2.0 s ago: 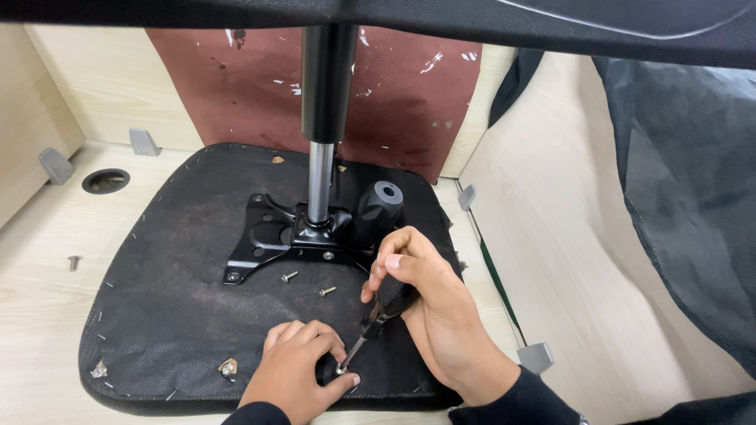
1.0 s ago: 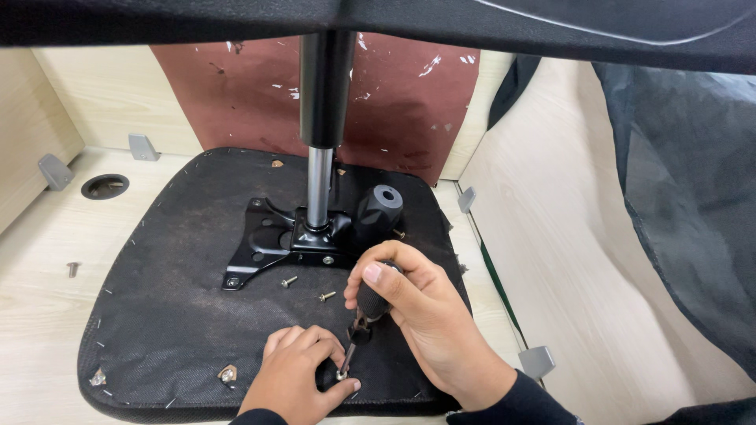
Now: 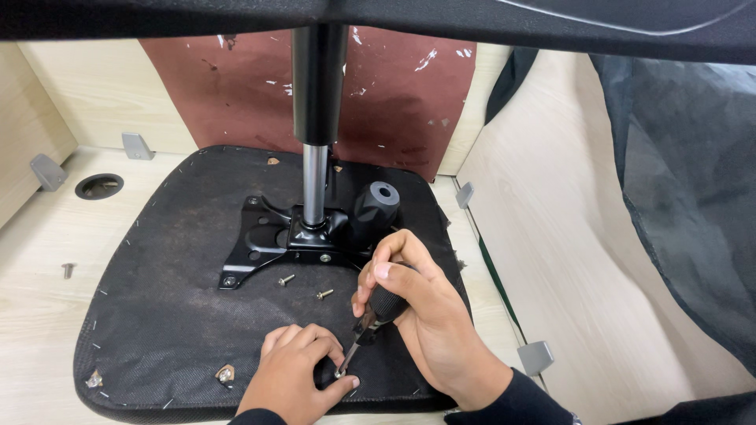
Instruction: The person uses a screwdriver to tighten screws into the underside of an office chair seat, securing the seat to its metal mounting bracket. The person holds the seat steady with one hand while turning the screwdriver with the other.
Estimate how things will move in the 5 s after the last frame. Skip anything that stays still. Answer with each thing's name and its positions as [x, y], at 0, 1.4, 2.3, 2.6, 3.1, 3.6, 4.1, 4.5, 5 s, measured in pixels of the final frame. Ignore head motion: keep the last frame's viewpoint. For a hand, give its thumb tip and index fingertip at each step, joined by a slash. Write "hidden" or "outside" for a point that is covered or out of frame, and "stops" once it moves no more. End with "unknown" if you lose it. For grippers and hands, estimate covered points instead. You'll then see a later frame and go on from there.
left hand: [353, 385]/[340, 363] [345, 383]/[338, 362] [349, 381]/[329, 371] [350, 378]/[328, 372] [356, 379]/[324, 377] [347, 386]/[326, 375] [341, 384]/[328, 379] [347, 386]/[340, 355] [349, 387]/[341, 363]
right hand: [386, 263]/[381, 268] [385, 257]/[350, 263] [413, 238]/[378, 272] [403, 241]/[392, 287] [419, 233]/[379, 267] [385, 253]/[373, 273] [383, 255]/[381, 263] [368, 265]/[357, 264] [387, 257]/[367, 265]

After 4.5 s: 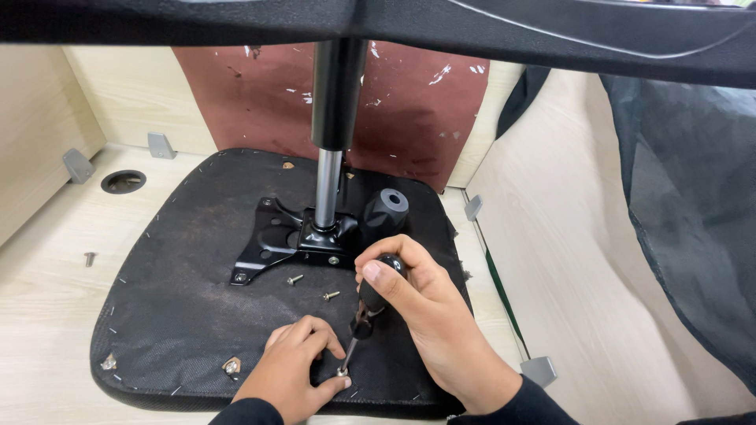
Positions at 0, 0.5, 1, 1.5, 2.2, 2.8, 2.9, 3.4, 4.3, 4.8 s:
black-handled screwdriver: [367, 312] [369, 312] [366, 304] [368, 301] [372, 311] [389, 324] [389, 327] [381, 324] [385, 323] [380, 310]
left hand: [345, 386]/[339, 355] [347, 388]/[340, 363] [345, 393]/[340, 367] [345, 395]/[338, 367] [345, 393]/[338, 366] [350, 388]/[341, 363] [351, 389]/[339, 363] [352, 387]/[337, 362] [350, 396]/[339, 365] [345, 400]/[331, 376]
right hand: [372, 264]/[361, 263] [390, 257]/[371, 265] [399, 241]/[375, 261] [394, 255]/[387, 257] [391, 268]/[389, 269] [404, 285]/[395, 301] [405, 276]/[398, 304] [399, 276]/[399, 276] [402, 269]/[395, 285] [401, 251]/[392, 270]

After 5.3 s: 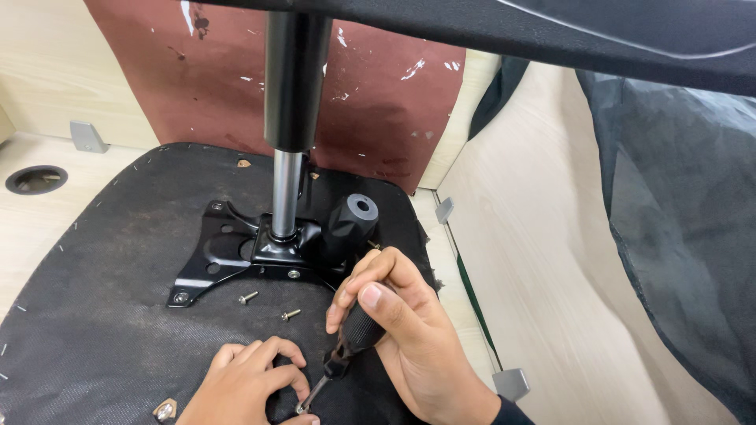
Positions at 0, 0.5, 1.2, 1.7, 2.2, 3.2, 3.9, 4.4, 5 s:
black-handled screwdriver: [345, 348] [346, 336] [345, 342] [334, 347] [331, 355] [339, 357] [326, 368] [342, 367] [340, 365]
right hand: [371, 281]/[360, 291] [380, 271]/[344, 289] [373, 280]/[362, 294] [365, 285]/[348, 299] [380, 284]/[333, 296] [380, 290]/[359, 331] [361, 306]/[345, 313] [375, 291]/[369, 327] [371, 295]/[381, 294]

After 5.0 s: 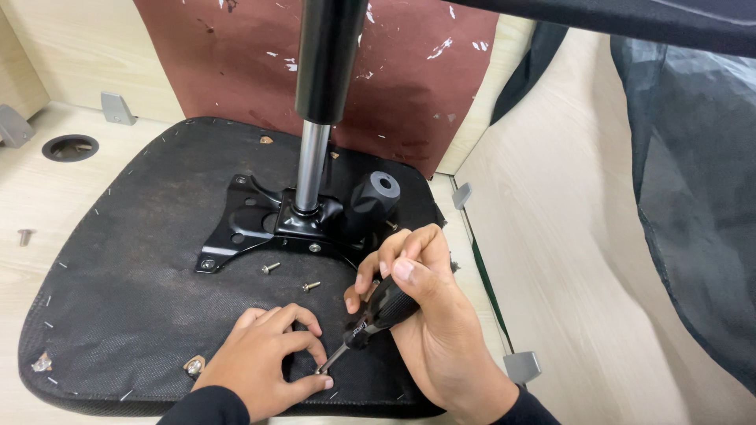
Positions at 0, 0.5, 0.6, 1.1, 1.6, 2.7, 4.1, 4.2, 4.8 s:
black-handled screwdriver: [369, 323] [365, 315] [363, 313] [377, 304] [377, 304] [377, 314] [375, 320] [381, 320] [376, 326]
left hand: [327, 385]/[320, 362] [328, 383]/[316, 361] [341, 378]/[320, 360] [332, 382]/[310, 366] [324, 394]/[317, 373] [329, 379]/[315, 362] [339, 391]/[319, 369] [333, 391]/[315, 369] [330, 390]/[311, 369]
right hand: [402, 258]/[408, 260] [399, 256]/[390, 261] [399, 254]/[381, 260] [418, 235]/[395, 268] [404, 237]/[389, 258] [417, 250]/[399, 282] [419, 259]/[393, 287] [444, 250]/[399, 305] [428, 253]/[391, 305]

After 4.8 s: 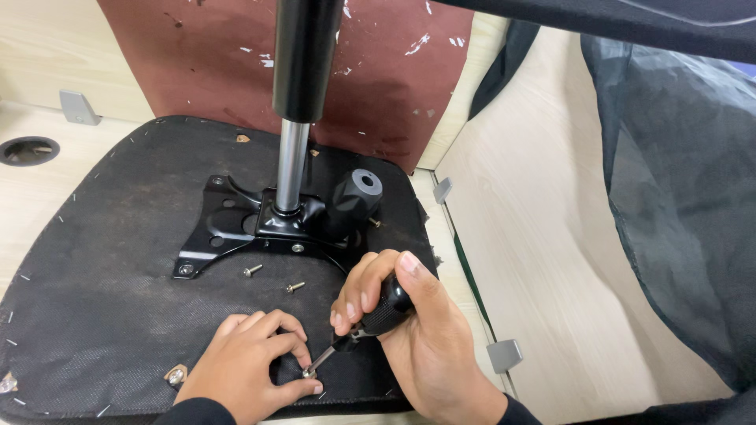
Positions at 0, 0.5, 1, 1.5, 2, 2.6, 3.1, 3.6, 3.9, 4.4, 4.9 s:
black-handled screwdriver: [361, 326] [356, 329] [365, 339] [359, 340] [362, 340] [376, 340] [373, 342] [355, 343] [343, 335] [327, 338] [338, 333]
small silver screw: [308, 373] [307, 374] [307, 375] [308, 382] [313, 385] [321, 388] [316, 385] [302, 382] [298, 380] [296, 380] [301, 389]
left hand: [318, 390]/[299, 370] [316, 389]/[298, 368] [315, 386]/[295, 371] [321, 391]/[304, 367] [324, 386]/[303, 366] [312, 390]/[314, 368] [313, 391]/[312, 372] [308, 387]/[302, 366] [308, 389]/[303, 367] [315, 387]/[307, 361] [317, 397]/[302, 371]
right hand: [411, 251]/[375, 304] [401, 258]/[373, 297] [412, 267]/[384, 314] [383, 279]/[379, 292] [391, 275]/[371, 293] [412, 268]/[376, 287] [391, 264]/[386, 311] [377, 264]/[380, 325] [365, 254]/[358, 285] [353, 265]/[346, 295] [369, 257]/[355, 278]

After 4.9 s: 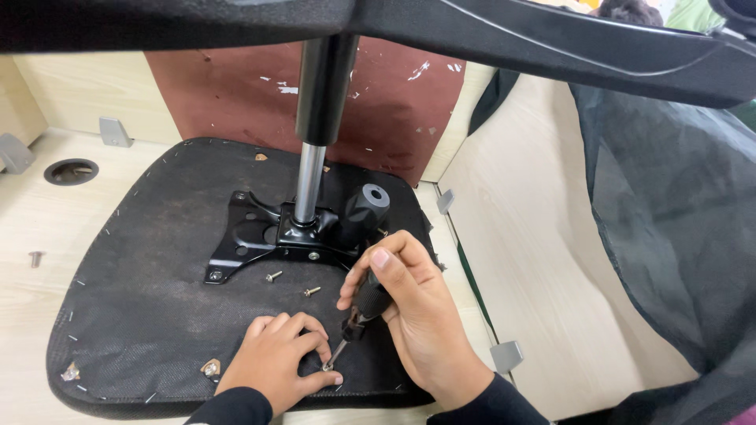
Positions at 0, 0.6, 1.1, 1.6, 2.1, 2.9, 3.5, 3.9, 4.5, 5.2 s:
black-handled screwdriver: [360, 312] [384, 311] [377, 311] [369, 315] [383, 317] [371, 317] [373, 318] [371, 330] [372, 316] [375, 321]
left hand: [338, 381]/[324, 360] [343, 383]/[326, 364] [337, 384]/[328, 367] [342, 381]/[328, 364] [342, 375]/[329, 357] [345, 373]/[327, 359] [347, 374]/[329, 358] [347, 374]/[329, 359] [344, 362]/[328, 351] [336, 377]/[339, 360]
right hand: [383, 249]/[372, 267] [423, 241]/[390, 266] [398, 247]/[389, 266] [382, 261]/[385, 263] [421, 260]/[393, 279] [389, 258]/[383, 276] [399, 251]/[380, 289] [396, 279]/[395, 283] [408, 265]/[384, 268] [401, 260]/[394, 276]

